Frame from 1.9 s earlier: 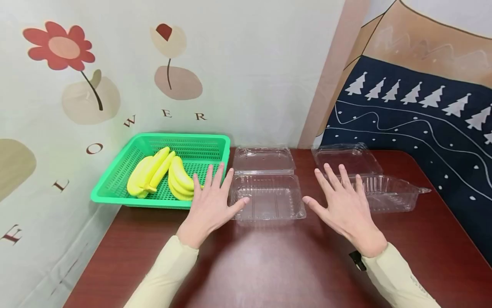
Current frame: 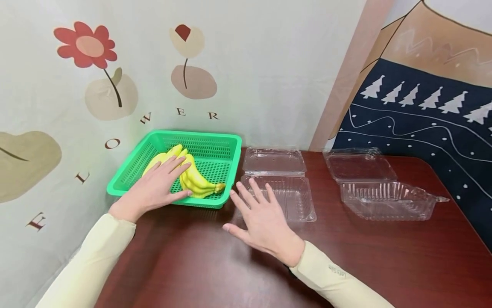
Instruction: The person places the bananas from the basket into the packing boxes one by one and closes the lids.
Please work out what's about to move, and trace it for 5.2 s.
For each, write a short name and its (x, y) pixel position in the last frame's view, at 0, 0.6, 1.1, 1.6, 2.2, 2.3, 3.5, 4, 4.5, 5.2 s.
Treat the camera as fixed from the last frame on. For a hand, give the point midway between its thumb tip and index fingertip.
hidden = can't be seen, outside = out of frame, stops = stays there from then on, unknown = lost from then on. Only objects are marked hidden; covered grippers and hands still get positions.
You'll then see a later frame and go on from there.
yellow banana bunch: (195, 180) (195, 180) (195, 180) (201, 180) (199, 180) (199, 178) (223, 175) (247, 177) (275, 186) (284, 197)
left hand: (183, 179) (188, 178) (189, 180) (186, 184) (185, 184) (185, 183) (208, 177) (232, 182) (262, 192) (276, 202)
right hand: (221, 209) (209, 216) (208, 218) (208, 218) (211, 217) (212, 217) (275, 211) (291, 210) (303, 208) (308, 210)

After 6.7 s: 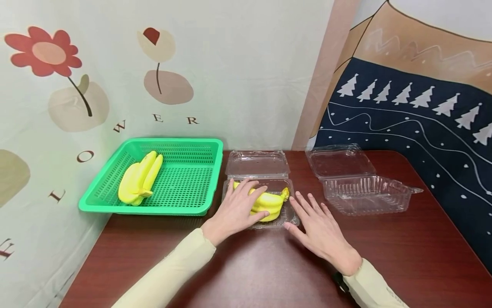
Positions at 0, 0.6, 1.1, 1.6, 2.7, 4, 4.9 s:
clear plastic clamshell box: (260, 190) (260, 190) (260, 190) (260, 190) (275, 190) (275, 188) (271, 197)
left hand: (260, 201) (253, 201) (250, 193) (246, 179) (237, 171) (230, 163) (224, 164)
right hand: (282, 212) (285, 212) (292, 215) (293, 203) (289, 174) (296, 170) (302, 172)

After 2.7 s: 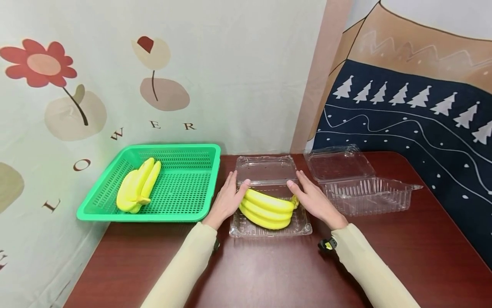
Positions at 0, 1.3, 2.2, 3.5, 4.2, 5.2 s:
clear plastic clamshell box: (268, 197) (266, 196) (262, 206) (261, 226) (266, 225) (267, 222)
left hand: (234, 175) (227, 168) (221, 170) (221, 199) (229, 207) (228, 218)
right hand: (287, 178) (293, 174) (299, 176) (306, 193) (305, 203) (302, 214)

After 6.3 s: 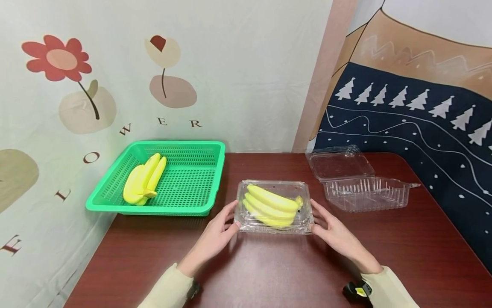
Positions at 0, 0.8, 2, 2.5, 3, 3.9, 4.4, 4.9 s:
yellow banana bunch: (271, 207) (271, 207) (271, 207) (271, 207) (269, 206) (268, 196) (266, 189) (265, 185)
clear plastic clamshell box: (274, 206) (274, 206) (274, 205) (273, 204) (273, 205) (271, 195) (269, 187) (268, 184)
left hand: (232, 212) (233, 212) (232, 211) (233, 211) (241, 213) (240, 202) (239, 195) (237, 191)
right hand: (303, 212) (302, 215) (303, 212) (305, 210) (298, 213) (293, 202) (291, 194) (289, 191)

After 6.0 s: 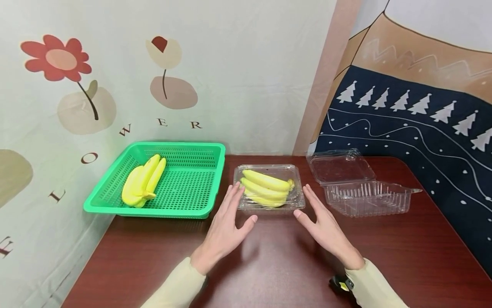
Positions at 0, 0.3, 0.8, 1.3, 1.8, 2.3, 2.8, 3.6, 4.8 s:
yellow banana bunch: (143, 181) (143, 181) (143, 181) (143, 181) (143, 181) (143, 181) (148, 177) (147, 180) (182, 186)
left hand: (243, 202) (239, 204) (217, 195) (197, 192) (174, 180) (152, 173) (144, 173) (139, 174) (173, 180)
right hand: (293, 199) (288, 200) (270, 206) (249, 210) (226, 216) (208, 221) (200, 225) (196, 229) unknown

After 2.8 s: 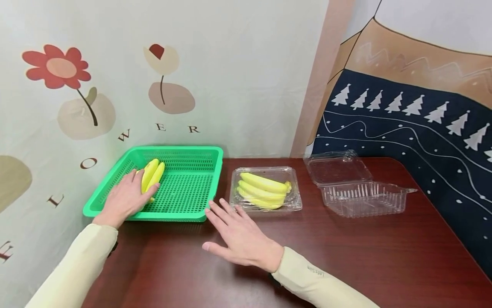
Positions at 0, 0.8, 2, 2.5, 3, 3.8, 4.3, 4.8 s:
yellow banana bunch: (146, 181) (145, 183) (180, 189) (183, 190) (182, 190) (180, 186) (179, 181) (179, 176)
left hand: (143, 176) (138, 178) (172, 184) (177, 186) (176, 186) (173, 182) (171, 177) (170, 172)

